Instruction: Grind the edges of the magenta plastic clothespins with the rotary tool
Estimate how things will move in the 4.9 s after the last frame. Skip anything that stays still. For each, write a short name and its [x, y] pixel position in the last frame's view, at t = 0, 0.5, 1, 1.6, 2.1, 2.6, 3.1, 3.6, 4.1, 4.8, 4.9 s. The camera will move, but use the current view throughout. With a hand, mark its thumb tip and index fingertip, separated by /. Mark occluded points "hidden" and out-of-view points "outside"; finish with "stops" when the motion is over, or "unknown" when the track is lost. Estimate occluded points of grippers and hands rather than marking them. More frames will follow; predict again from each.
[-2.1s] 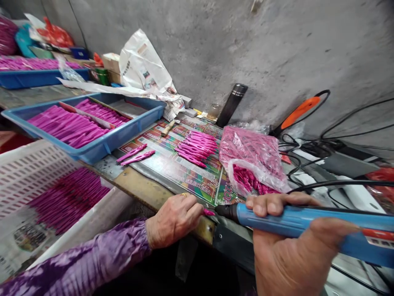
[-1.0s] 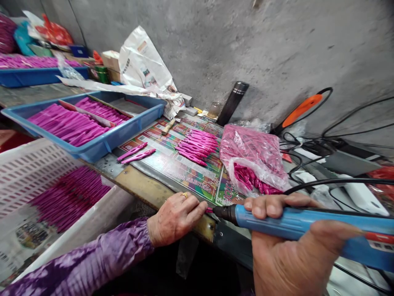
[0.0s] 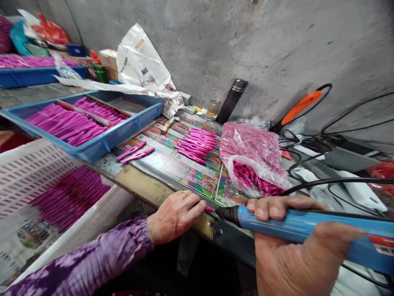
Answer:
blue rotary tool: [323, 228] [326, 230] [339, 246] [312, 257] [283, 254] [271, 253] [272, 252] [272, 257] stops
magenta plastic clothespin: [207, 209] [207, 207] [203, 209] [186, 226] [185, 229] [187, 234] [186, 235] [188, 232] stops
left hand: [201, 208]/[205, 207] [201, 208]/[206, 205] [200, 209]/[201, 211] [198, 230]/[192, 235] [196, 234]/[189, 237] [199, 233]/[191, 236] [198, 242]/[192, 241] [202, 232]/[191, 238] [199, 238]/[192, 240] [204, 230]/[192, 238] [202, 231]/[192, 238]
right hand: [379, 232]/[294, 209] [385, 232]/[295, 209] outside/[299, 216] unknown

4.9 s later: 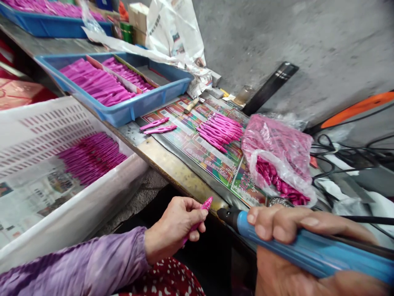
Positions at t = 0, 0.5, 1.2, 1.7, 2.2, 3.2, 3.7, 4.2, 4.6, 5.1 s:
blue rotary tool: [329, 255] [331, 256] [329, 248] [307, 217] [307, 214] [289, 205] [339, 245] [385, 248] [362, 237] [382, 238]
magenta plastic clothespin: [203, 210] [204, 209] [206, 209] [207, 205] [206, 206] [206, 206] [194, 183] [170, 131] [162, 132] [162, 132]
left hand: [217, 213]/[204, 216] [216, 215]/[204, 216] [211, 211]/[205, 218] [210, 210]/[207, 217] [208, 211]/[207, 219] [210, 210]/[206, 218] [193, 185]/[191, 190] [169, 132]/[168, 137] [212, 145]/[212, 148] [215, 146]/[214, 150]

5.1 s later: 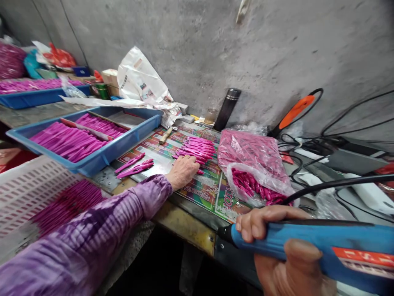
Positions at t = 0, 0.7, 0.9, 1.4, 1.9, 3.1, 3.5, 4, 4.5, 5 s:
blue rotary tool: [311, 242] [279, 196] [278, 196] [295, 218] [288, 218] [295, 216] [280, 202] [267, 190] [283, 206] [288, 215]
magenta plastic clothespin: [199, 172] [188, 181] [188, 189] [201, 216] stops
left hand: [194, 169]/[195, 173] [191, 183]/[193, 183] [189, 191]/[192, 190] [197, 212]/[196, 220] [196, 217]/[193, 226] [192, 220]/[202, 215] [195, 220]/[201, 216] [196, 217]/[198, 217] [195, 218]/[197, 221] [196, 218]/[198, 218]
right hand: [304, 238]/[269, 222] [249, 177]/[251, 183] [249, 179]/[251, 184] [314, 212]/[273, 202] [327, 215]/[270, 206] [319, 215]/[273, 203] [271, 187]/[258, 187] [250, 175]/[246, 181] [294, 197]/[262, 192] [325, 212]/[268, 200]

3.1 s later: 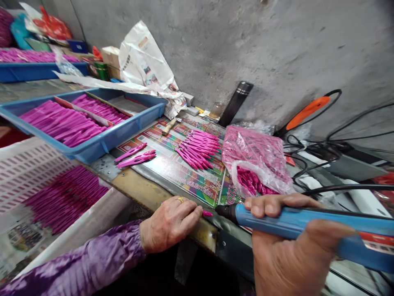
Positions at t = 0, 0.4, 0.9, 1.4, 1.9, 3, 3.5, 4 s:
blue rotary tool: [320, 225] [301, 208] [284, 194] [305, 213] [315, 225] [326, 236] [341, 250] [344, 286]
magenta plastic clothespin: [204, 213] [204, 212] [203, 211] [202, 211] [202, 212] [204, 213] [203, 210] [187, 227]
left hand: [195, 216]/[205, 212] [198, 217]/[204, 213] [199, 213]/[201, 213] [198, 214]/[199, 217] [199, 214]/[201, 214] [198, 213]/[202, 211] [199, 213]/[202, 212] [194, 233]/[193, 235]
right hand: [361, 230]/[289, 207] [296, 192]/[272, 189] [267, 176]/[258, 181] [329, 207]/[276, 195] [378, 230]/[285, 204] outside/[295, 215] unknown

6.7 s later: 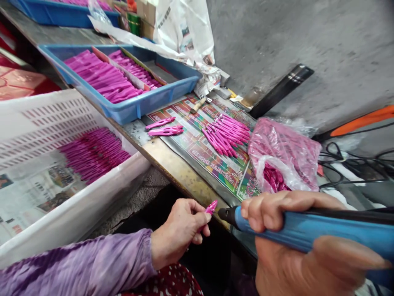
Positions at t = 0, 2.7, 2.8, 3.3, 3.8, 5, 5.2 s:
blue rotary tool: [323, 231] hidden hidden [387, 255] [357, 210] [375, 230] [374, 233]
magenta plastic clothespin: [209, 210] [168, 134] stops
magenta plastic clothespin: hidden [216, 149] [215, 150] [213, 156] [214, 157] [221, 193] [220, 193]
left hand: [211, 215]/[208, 218] [210, 144]/[210, 149] [210, 144]/[210, 149] [211, 153]/[208, 154] [208, 155]/[207, 158] [217, 189]/[210, 195] [219, 192]/[209, 197]

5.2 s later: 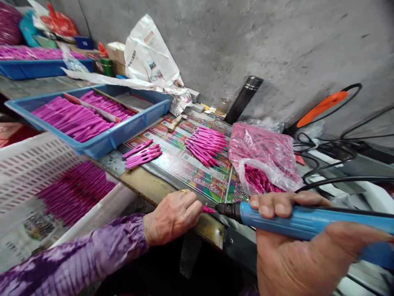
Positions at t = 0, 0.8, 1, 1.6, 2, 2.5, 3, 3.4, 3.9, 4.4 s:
blue rotary tool: [328, 224] [331, 228] [334, 231] [343, 239] [342, 241] [343, 244] [342, 246] [340, 244] [342, 246] [350, 252]
left hand: [203, 208]/[196, 215] [201, 208]/[207, 205] [201, 209]/[207, 205] [199, 210]/[208, 206] [200, 210]/[206, 208] [198, 209]/[206, 207] [199, 210]/[208, 207] [196, 210]/[207, 208] [199, 211]/[206, 208] [200, 208]/[204, 207]
right hand: outside/[298, 204] outside/[298, 208] outside/[301, 212] outside/[305, 215] outside/[303, 213] outside/[304, 216] outside/[304, 218] outside/[302, 218] outside/[299, 218] outside/[305, 222]

